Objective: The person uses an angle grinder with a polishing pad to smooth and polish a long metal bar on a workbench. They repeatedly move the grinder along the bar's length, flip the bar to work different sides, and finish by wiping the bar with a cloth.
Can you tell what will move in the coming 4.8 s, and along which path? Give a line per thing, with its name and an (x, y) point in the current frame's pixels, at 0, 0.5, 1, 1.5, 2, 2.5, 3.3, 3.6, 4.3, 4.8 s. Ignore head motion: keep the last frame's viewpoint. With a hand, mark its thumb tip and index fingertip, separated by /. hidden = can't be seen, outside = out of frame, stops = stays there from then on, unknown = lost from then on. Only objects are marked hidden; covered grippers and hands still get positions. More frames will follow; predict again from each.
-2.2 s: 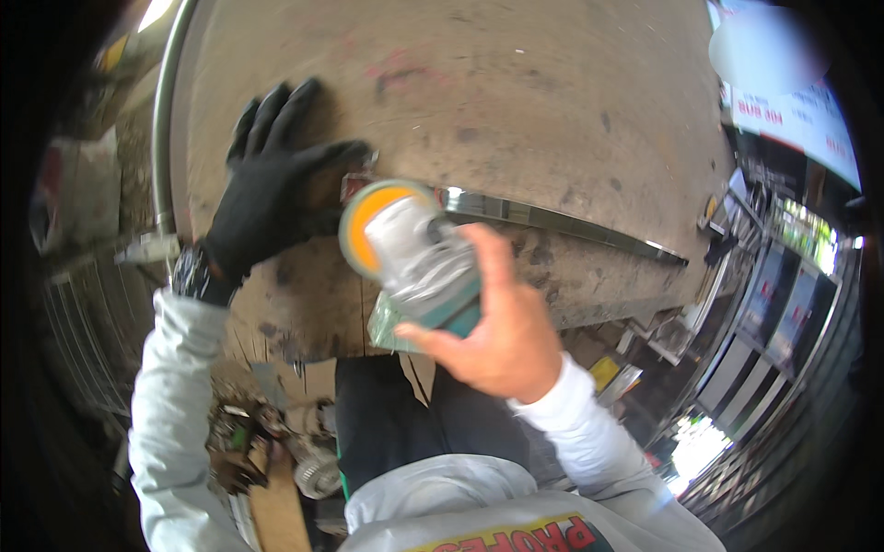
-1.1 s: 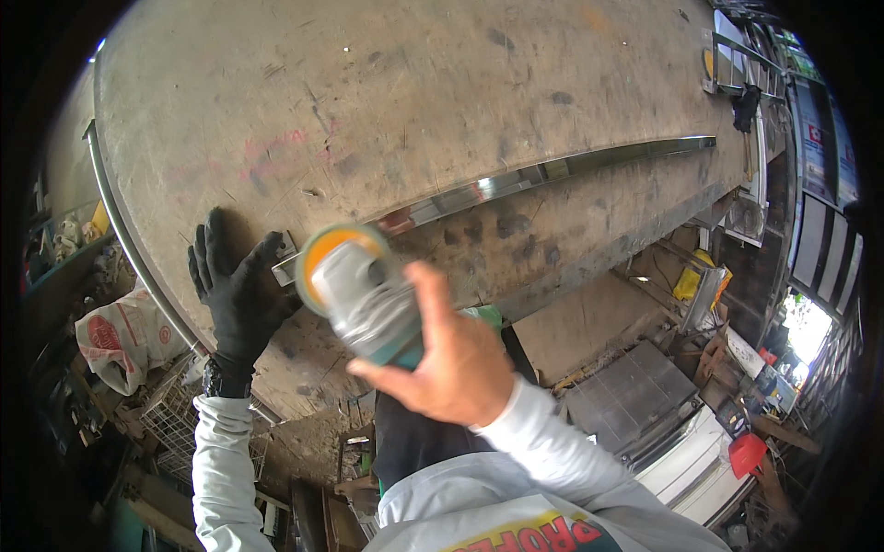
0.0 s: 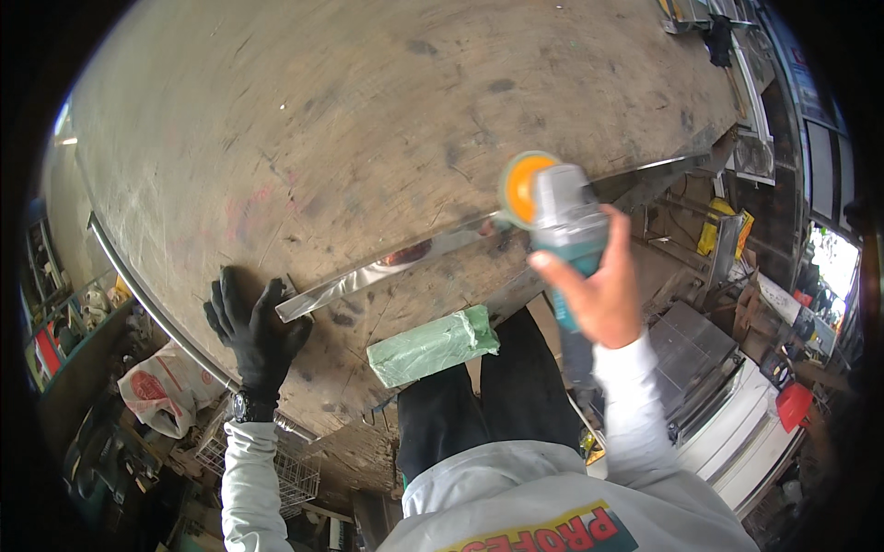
teal angle grinder with orange polishing pad: (570, 248) (485, 325) (672, 267) (517, 263) (707, 170) (648, 235) (689, 288) (702, 317) (739, 243) (742, 199)
long shiny metal bar with end plate: (490, 226) (527, 214) (557, 204) (519, 152) (514, 159) (537, 147) (467, 125) stops
green polishing compound block: (432, 346) (432, 346) (432, 346) (432, 346) (432, 346) (432, 346) (445, 347) (449, 301) (647, 173) (668, 153)
left hand: (299, 316)/(273, 280) (282, 322)/(261, 284) (411, 268)/(408, 235) (348, 279)/(334, 250) (336, 283)/(332, 261) (391, 240)/(393, 226) (439, 368)/(414, 311) (446, 341)/(427, 292) (626, 202)/(635, 155) (657, 188)/(658, 144)
right hand: (533, 260)/(581, 211) (470, 355)/(514, 268) (653, 269)/(679, 238) (507, 301)/(532, 206) (695, 168)/(706, 150) (645, 257)/(641, 196) (699, 268)/(694, 251) (712, 307)/(712, 273) (738, 254)/(734, 203) (739, 208)/(738, 166)

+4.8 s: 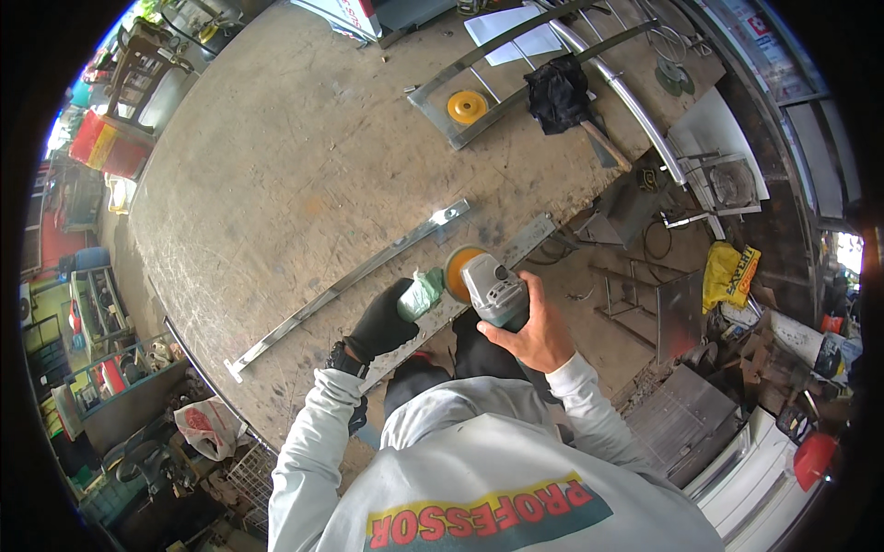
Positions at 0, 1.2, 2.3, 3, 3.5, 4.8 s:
teal angle grinder with orange polishing pad: (508, 312) (473, 382) (479, 384) (430, 384) (392, 392) (396, 385)
long shiny metal bar with end plate: (348, 282) (348, 282) (295, 267) (327, 280) (331, 288) (336, 282)
green polishing compound block: (421, 294) hidden (292, 397) stops
left hand: (415, 324)/(420, 286) (308, 360)/(286, 337) (238, 305)/(255, 297) (261, 375)/(241, 362) (256, 374)/(246, 374) (293, 343)/(287, 331)
right hand: (482, 329)/(518, 273) (469, 360)/(469, 349) (469, 370)/(488, 344) (414, 362)/(430, 351) (371, 373)/(392, 373) (378, 371)/(398, 369)

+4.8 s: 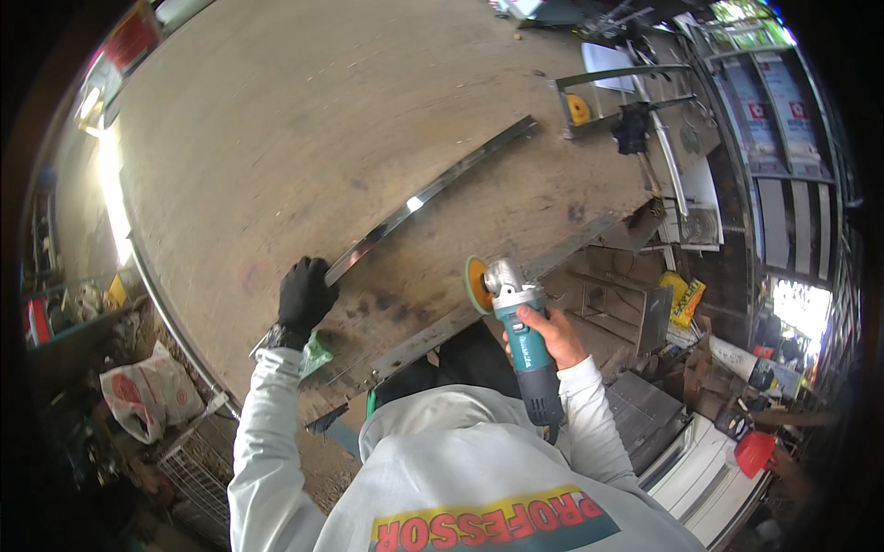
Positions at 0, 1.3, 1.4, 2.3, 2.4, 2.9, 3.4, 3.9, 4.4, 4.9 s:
teal angle grinder with orange polishing pad: (525, 328) (577, 254) (569, 238) (558, 200) (534, 216) (596, 174) (598, 168) (553, 202) (567, 186) (579, 185)
long shiny metal bar with end plate: (389, 224) (412, 218) (411, 220) (419, 222) (413, 223) (424, 222) (428, 224) (426, 226) (420, 224) (417, 224)
left hand: (332, 283)/(326, 267) (335, 282)/(328, 259) (334, 282)/(326, 260) (336, 281)/(315, 269) (334, 282)/(314, 270) (333, 281)/(313, 270) (333, 282)/(313, 271) (331, 285)/(310, 275) stops
right hand: (523, 309)/(512, 316) (565, 250)/(560, 241) (554, 243)/(562, 225) (545, 209)/(560, 189) (528, 226)/(542, 200) (582, 186)/(594, 168) (585, 181)/(596, 161) (547, 211)/(563, 188) (554, 196)/(572, 175) (566, 196)/(580, 177)

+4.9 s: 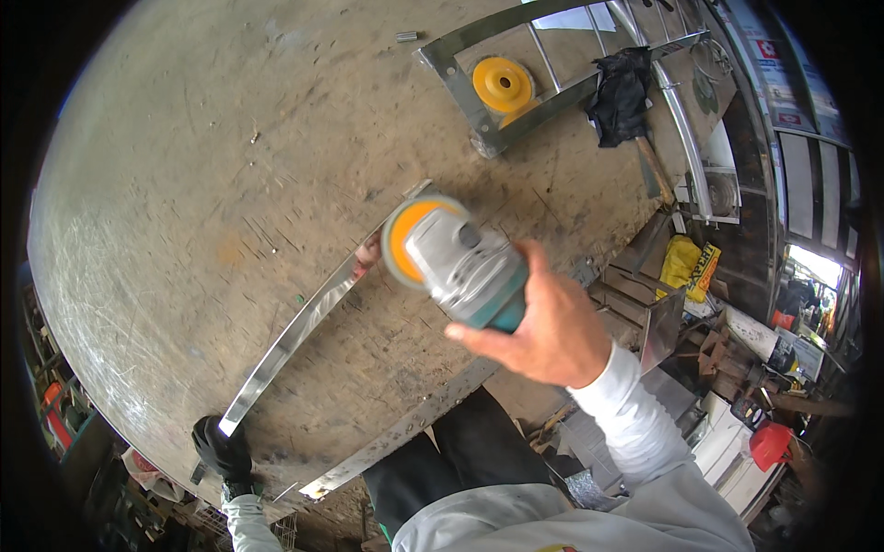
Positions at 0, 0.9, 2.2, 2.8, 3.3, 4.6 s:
teal angle grinder with orange polishing pad: (490, 290) (367, 404) (345, 415) (447, 308) (301, 411) (285, 444)
long shiny metal bar with end plate: (315, 309) (308, 314) (276, 350) (288, 341) (254, 378) (245, 397)
left hand: (240, 421)/(217, 418) (231, 427)/(220, 420) (247, 406)/(225, 398) (247, 411)/(224, 405) (243, 418)/(222, 406) (213, 458)/(196, 454)
right hand: (453, 338)/(499, 257) (355, 434)/(389, 353) (310, 443)/(343, 379) (387, 336)/(463, 282) (282, 436)/(312, 385) (263, 455)/(294, 415)

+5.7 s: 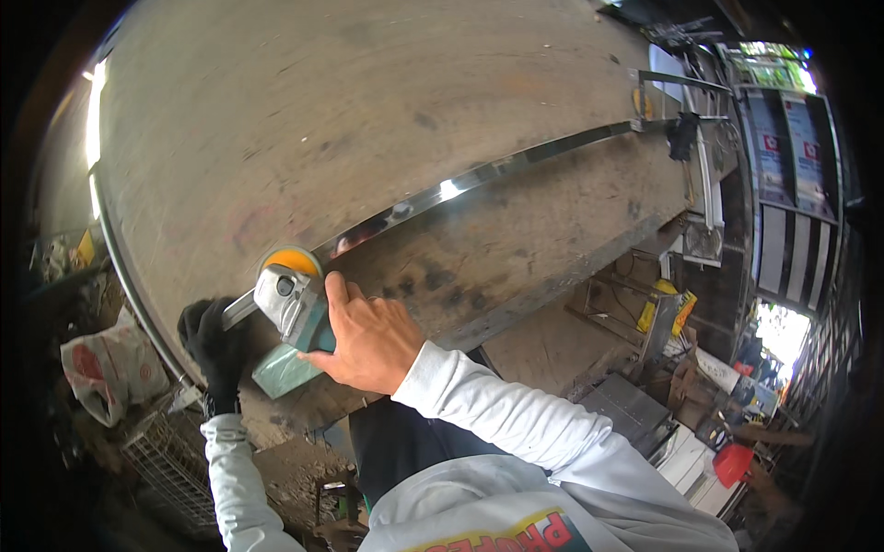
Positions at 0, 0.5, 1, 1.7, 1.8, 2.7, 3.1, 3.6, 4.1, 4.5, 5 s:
teal angle grinder with orange polishing pad: (315, 323) (584, 206) (387, 281) (507, 221) (413, 258) (623, 285) (636, 317) (655, 267) (661, 292) (656, 308) (646, 312)
long shiny metal bar with end plate: (421, 201) (432, 199) (443, 192) (388, 222) (409, 213) (447, 191) (474, 180) outside (339, 195) (359, 177) (400, 199)
left hand: (240, 316)/(227, 300) (229, 327)/(220, 306) (230, 324)/(218, 305) (250, 316)/(233, 299) (250, 316)/(233, 298) (347, 248)/(315, 206) (512, 171)/(507, 155) unknown
right hand: (317, 350)/(346, 276) (551, 213)/(585, 192) (388, 307)/(428, 245) (470, 242)/(507, 197) (387, 290)/(424, 225) (618, 275)/(626, 258) (630, 306)/(628, 293) (655, 257)/(650, 245) (656, 282)/(653, 267) (649, 294)/(646, 279) (642, 300)/(640, 286)

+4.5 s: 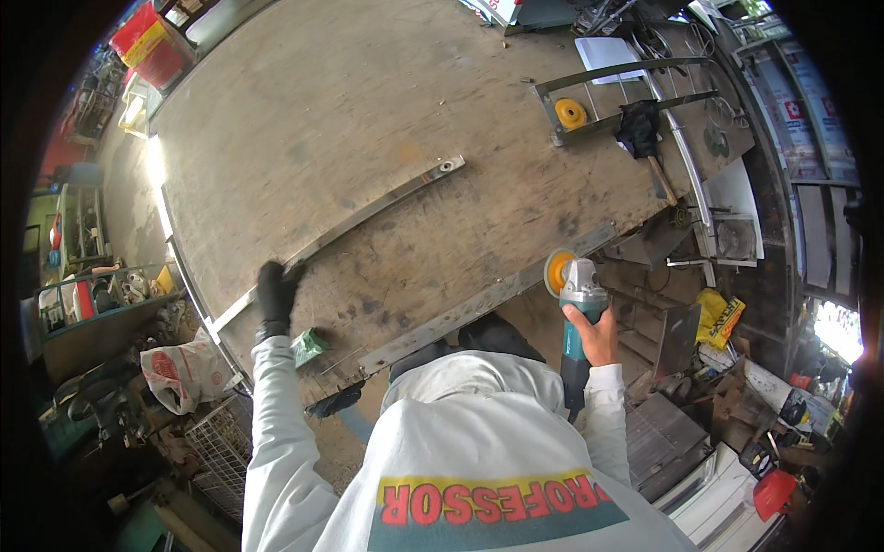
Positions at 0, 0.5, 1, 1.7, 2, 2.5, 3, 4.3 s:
teal angle grinder with orange polishing pad: (580, 320) (554, 325) (523, 311) (454, 267) (536, 266) (510, 295) (526, 295) (469, 220)
long shiny metal bar with end plate: (329, 237) (346, 253) (336, 269) (341, 269) (342, 261) (335, 252) (319, 261) (347, 254)
left hand: (292, 272)/(274, 269) (337, 263)/(332, 253) (330, 282)/(320, 271) (328, 284)/(317, 273) (322, 283)/(315, 275) (307, 269)/(307, 263) (329, 268)/(318, 256) (313, 284)/(301, 275)
right hand: (559, 307)/(573, 291) (536, 314)/(555, 299) (496, 311)/(523, 289) (427, 274)/(460, 252) (509, 258)/(536, 238) (492, 290)/(512, 272) (511, 288)/(524, 271) (437, 229)/(475, 214)

